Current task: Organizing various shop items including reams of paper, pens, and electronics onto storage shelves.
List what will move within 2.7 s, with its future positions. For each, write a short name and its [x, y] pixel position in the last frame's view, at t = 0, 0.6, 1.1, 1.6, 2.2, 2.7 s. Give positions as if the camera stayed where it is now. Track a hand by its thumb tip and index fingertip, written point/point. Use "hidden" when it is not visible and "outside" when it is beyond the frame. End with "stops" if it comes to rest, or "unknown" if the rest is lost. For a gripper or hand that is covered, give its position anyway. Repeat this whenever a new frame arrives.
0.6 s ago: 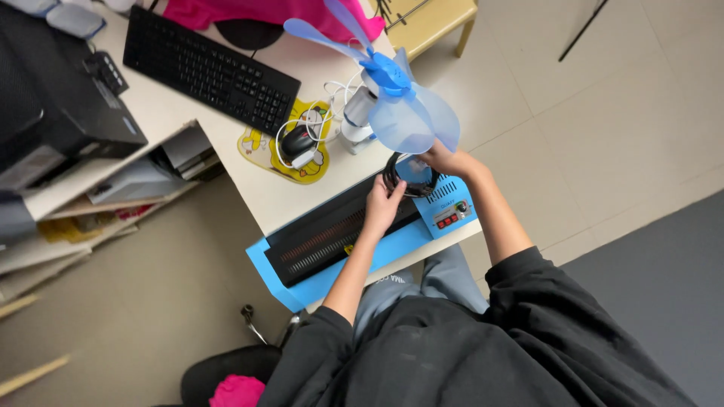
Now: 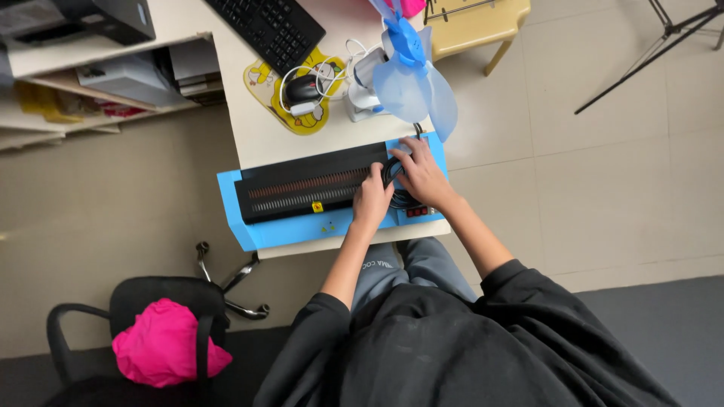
left hand: [392, 179]/[381, 164] [394, 185]/[367, 171] [329, 196]/[317, 193] [273, 198]/[273, 196] [225, 199]/[232, 195] [232, 199]/[222, 195]
right hand: [399, 175]/[391, 150] [412, 173]/[448, 133] [418, 172]/[437, 148] [426, 163]/[440, 150] [441, 149]/[436, 152] [438, 148]/[456, 140]

